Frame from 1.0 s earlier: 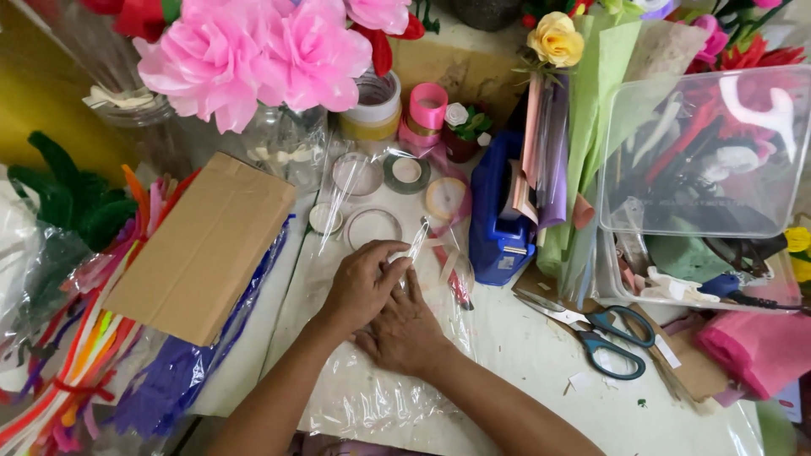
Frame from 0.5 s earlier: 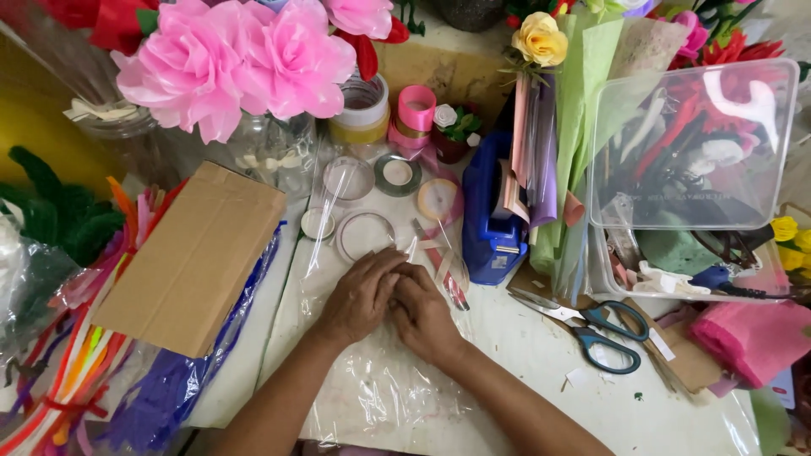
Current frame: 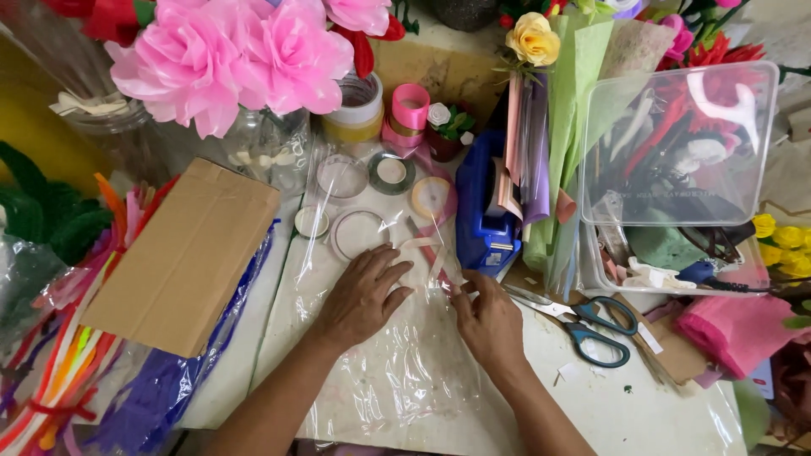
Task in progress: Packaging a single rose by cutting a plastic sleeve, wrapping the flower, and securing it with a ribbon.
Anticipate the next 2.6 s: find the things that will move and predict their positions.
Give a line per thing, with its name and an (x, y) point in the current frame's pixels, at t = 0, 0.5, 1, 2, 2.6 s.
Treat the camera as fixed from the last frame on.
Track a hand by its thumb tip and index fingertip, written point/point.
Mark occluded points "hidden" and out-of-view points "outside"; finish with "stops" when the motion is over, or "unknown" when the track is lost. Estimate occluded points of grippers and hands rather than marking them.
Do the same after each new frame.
red utility knife: (431, 257) (431, 257) (432, 259) (481, 306) (556, 337)
left hand: (412, 290)/(411, 266) (416, 296)/(414, 267) (420, 304)/(416, 266) stops
right hand: (452, 287)/(462, 278) (451, 280)/(455, 288) (463, 282)/(466, 292) (503, 352)/(503, 340) (480, 359)/(484, 373)

